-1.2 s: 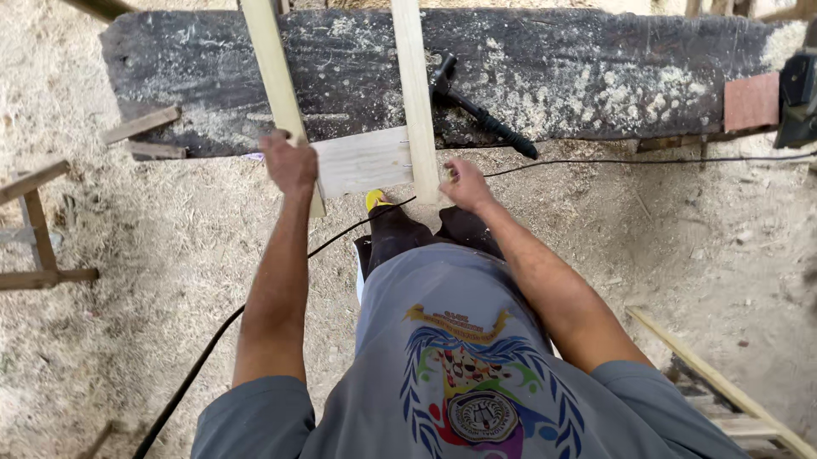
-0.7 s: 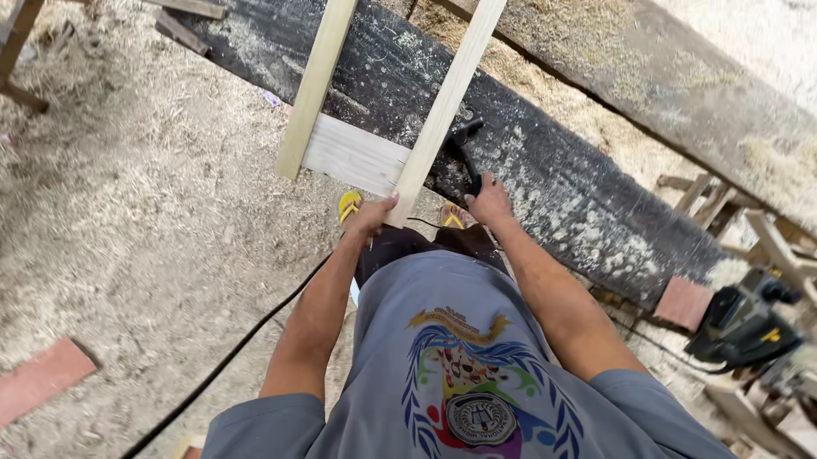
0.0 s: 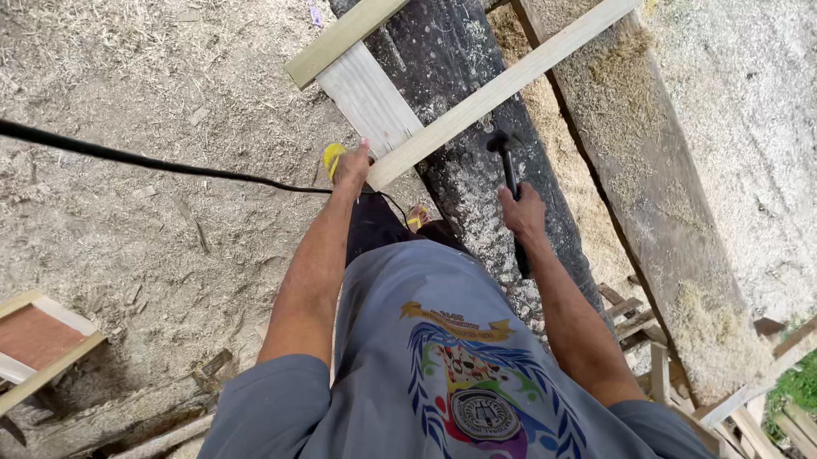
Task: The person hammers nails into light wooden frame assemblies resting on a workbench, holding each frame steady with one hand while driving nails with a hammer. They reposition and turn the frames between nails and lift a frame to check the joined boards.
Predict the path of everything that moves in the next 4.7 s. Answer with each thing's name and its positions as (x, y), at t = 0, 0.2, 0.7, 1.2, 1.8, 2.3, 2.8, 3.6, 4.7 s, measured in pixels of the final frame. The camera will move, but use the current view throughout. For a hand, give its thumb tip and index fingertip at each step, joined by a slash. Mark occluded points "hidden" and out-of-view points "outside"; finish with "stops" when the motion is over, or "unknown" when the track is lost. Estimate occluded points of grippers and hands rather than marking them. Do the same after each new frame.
light wooden frame assembly: (370, 99) (370, 101) (364, 93) (368, 93) (367, 82) (369, 20) (379, 8) (377, 5) (571, 94)
black claw hammer: (512, 189) (506, 184) (461, 110) (488, 120) (486, 93) (480, 67) (477, 84) (585, 27) (710, 242)
left hand: (369, 125)/(370, 153) (358, 107)/(348, 124) (355, 105)/(329, 114) (277, 32)/(312, 54) (273, 7)/(285, 23) outside outside outside (553, 23)/(557, 36)
right hand: (496, 181)/(509, 188) (492, 180)/(500, 184) (457, 123)/(471, 125) (474, 131)/(489, 109) (462, 99)/(483, 68) (459, 67)/(486, 27) (466, 80)/(476, 94) outside (759, 219)/(742, 217)

